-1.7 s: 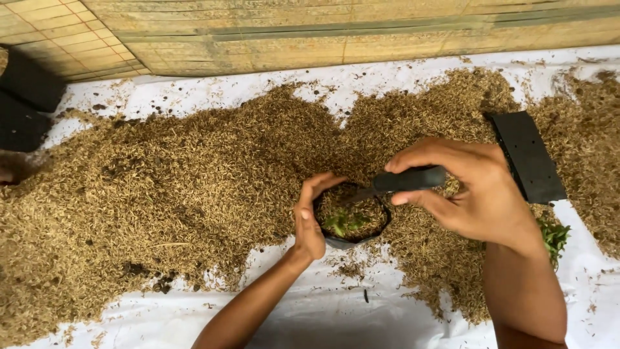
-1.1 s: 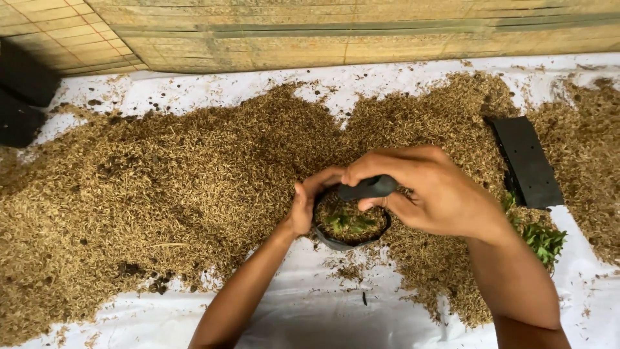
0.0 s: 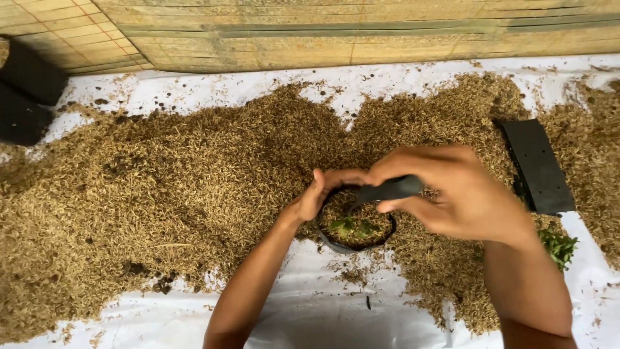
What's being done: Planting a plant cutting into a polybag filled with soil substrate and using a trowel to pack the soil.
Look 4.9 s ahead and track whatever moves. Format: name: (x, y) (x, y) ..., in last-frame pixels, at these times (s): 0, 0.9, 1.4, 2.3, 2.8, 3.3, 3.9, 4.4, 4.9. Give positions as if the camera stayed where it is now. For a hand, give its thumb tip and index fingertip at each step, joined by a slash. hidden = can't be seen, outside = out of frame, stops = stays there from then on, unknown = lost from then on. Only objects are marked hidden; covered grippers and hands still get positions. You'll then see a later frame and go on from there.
small black hand trowel: (380, 192) (405, 201) (406, 197) (395, 186) (404, 174) (394, 165) (402, 173) (404, 209) (385, 225)
black polybag with soil and plant cutting: (356, 219) (355, 219) (361, 219) (354, 210) (351, 199) (357, 199) (353, 200) stops
left hand: (320, 175)/(376, 190) (342, 161)/(393, 189) (369, 222)/(369, 193) (369, 240)/(315, 183) (363, 247)/(313, 168) (346, 207)/(345, 153) (326, 229)/(339, 159) (362, 189)/(366, 187) (375, 179)/(380, 175)
right hand: (387, 197)/(370, 181) (411, 209)/(418, 182) (453, 193)/(433, 194) (399, 188)/(402, 167) (403, 173)/(417, 147) (394, 168)/(399, 148) (406, 179)/(403, 155) (412, 225)/(402, 208) (378, 247)/(377, 225)

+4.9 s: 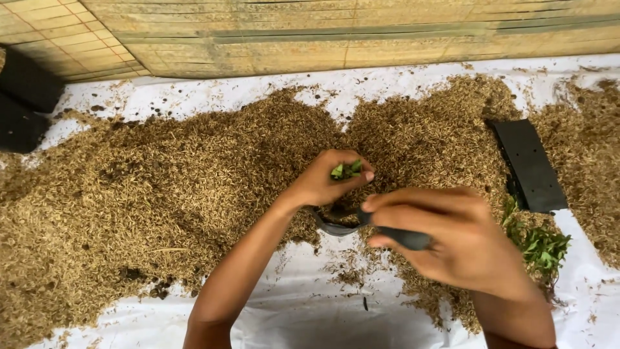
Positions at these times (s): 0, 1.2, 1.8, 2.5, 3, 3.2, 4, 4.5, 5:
small black hand trowel: (378, 225) (393, 201) (399, 204) (366, 213) (468, 165) (400, 157) (371, 168) (373, 169) (380, 168)
left hand: (370, 180)/(374, 177) (366, 178)/(365, 183) (370, 176)/(376, 180) (328, 175)/(372, 178) (292, 212)/(325, 148) (358, 249)/(301, 174) (294, 206)/(316, 151) (312, 166)/(362, 163) (327, 146)/(379, 159)
right hand: (371, 247)/(370, 225) (420, 209)/(393, 203) (401, 223)/(393, 204) (371, 218)/(351, 204) (470, 193)/(482, 147) (404, 165)/(404, 143) (380, 168)/(360, 164) (378, 171)/(361, 163) (382, 174)/(373, 160)

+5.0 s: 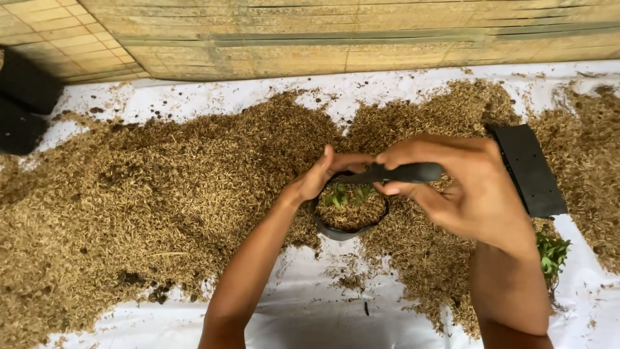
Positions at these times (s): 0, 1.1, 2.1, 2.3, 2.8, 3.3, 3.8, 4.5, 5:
small black hand trowel: (387, 174) (390, 192) (404, 111) (377, 101) (347, 129) (418, 162) (385, 166) (431, 179) (404, 183)
left hand: (332, 150)/(382, 163) (390, 148)/(406, 189) (302, 151)/(307, 158) (294, 156)/(300, 158) (292, 166)/(297, 164) (335, 211)/(333, 197) (342, 212)/(345, 203) (335, 217)/(329, 205) (371, 222)/(347, 174)
right hand: (389, 180)/(380, 165) (382, 191)/(390, 178) (438, 105)/(436, 104) (394, 99)/(400, 93) (369, 127)/(361, 123) (448, 165)/(433, 158) (408, 167)/(397, 151) (464, 181)/(457, 164) (448, 184)/(437, 179)

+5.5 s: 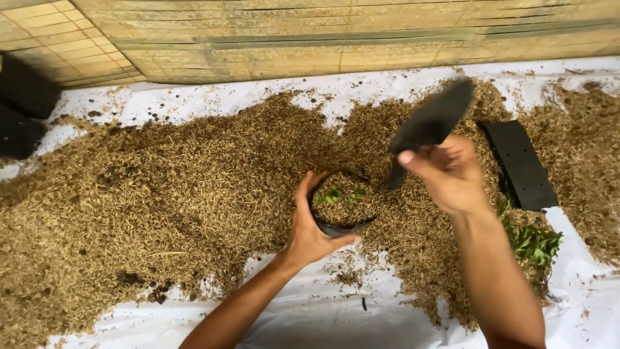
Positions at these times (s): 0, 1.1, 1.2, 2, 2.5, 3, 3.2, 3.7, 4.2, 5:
small black hand trowel: (424, 128) (356, 173) (347, 179) (356, 160) (369, 155) (391, 168) (409, 169) (419, 186) (394, 198) (399, 202)
left hand: (363, 240)/(310, 171) (282, 184)/(332, 161) (285, 180)/(335, 160) (327, 129)/(350, 174) (358, 130)/(368, 142) (376, 143)/(389, 170) (377, 141)/(388, 183) (328, 212)/(355, 186) (360, 189)/(362, 194) (361, 182)/(367, 187)
right hand: (404, 161)/(403, 144) (335, 181)/(336, 187) (331, 185)/(333, 191) (339, 169)/(342, 172) (352, 159)/(353, 163) (372, 172)/(376, 177) (391, 169)/(392, 173) (400, 183)/(401, 189) (378, 192)/(375, 199) (387, 195)/(379, 202)

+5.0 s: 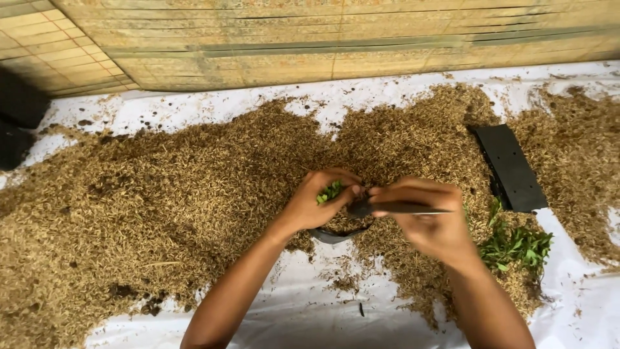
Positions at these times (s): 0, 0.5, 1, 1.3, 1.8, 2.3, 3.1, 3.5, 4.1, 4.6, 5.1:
small black hand trowel: (393, 207) (412, 200) (407, 200) (399, 177) (398, 181) (367, 209) (355, 201) (348, 198) (352, 209) (395, 199) (396, 175)
left hand: (356, 188)/(361, 192) (354, 189)/(360, 191) (343, 215)/(350, 168) (357, 254)/(312, 167) (353, 245)/(302, 186) (364, 239)/(311, 182) (361, 238)/(314, 182) (361, 235)/(319, 182) (365, 234)/(312, 178) (364, 231)/(308, 184) (291, 212)/(315, 166)
right hand: (382, 200)/(374, 208) (394, 194)/(391, 199) (391, 200)/(389, 205) (367, 179)/(372, 181) (372, 185)/(374, 186) (353, 205)/(351, 212) (341, 198)/(339, 204) (339, 191)/(335, 198) (335, 211)/(337, 213) (378, 200)/(376, 202) (373, 180)/(375, 183)

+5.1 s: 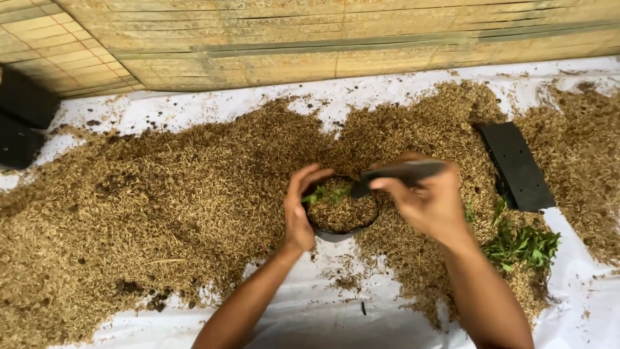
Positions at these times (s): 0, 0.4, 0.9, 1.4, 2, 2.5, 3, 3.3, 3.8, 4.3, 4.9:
small black hand trowel: (397, 174) (364, 164) (342, 175) (343, 180) (367, 160) (383, 167) (385, 182) (394, 191) (395, 207) (387, 192) (386, 187)
left hand: (293, 211)/(317, 166) (284, 185)/(336, 163) (285, 189)/(335, 174) (290, 183)/(342, 171) (318, 150)/(368, 163) (368, 138)/(379, 156) (371, 144)/(385, 184) (366, 144)/(388, 186) (319, 134)/(364, 161) (293, 156)/(352, 167) (292, 166)/(344, 168)
right hand: (374, 179)/(376, 182) (348, 170)/(348, 174) (325, 185)/(326, 188) (330, 190)/(330, 192) (349, 170)/(349, 176) (366, 177)/(368, 180) (373, 185)/(372, 190) (378, 192)/(378, 195) (383, 202)/(378, 210) (367, 192)/(365, 198) (372, 191)/(372, 194)

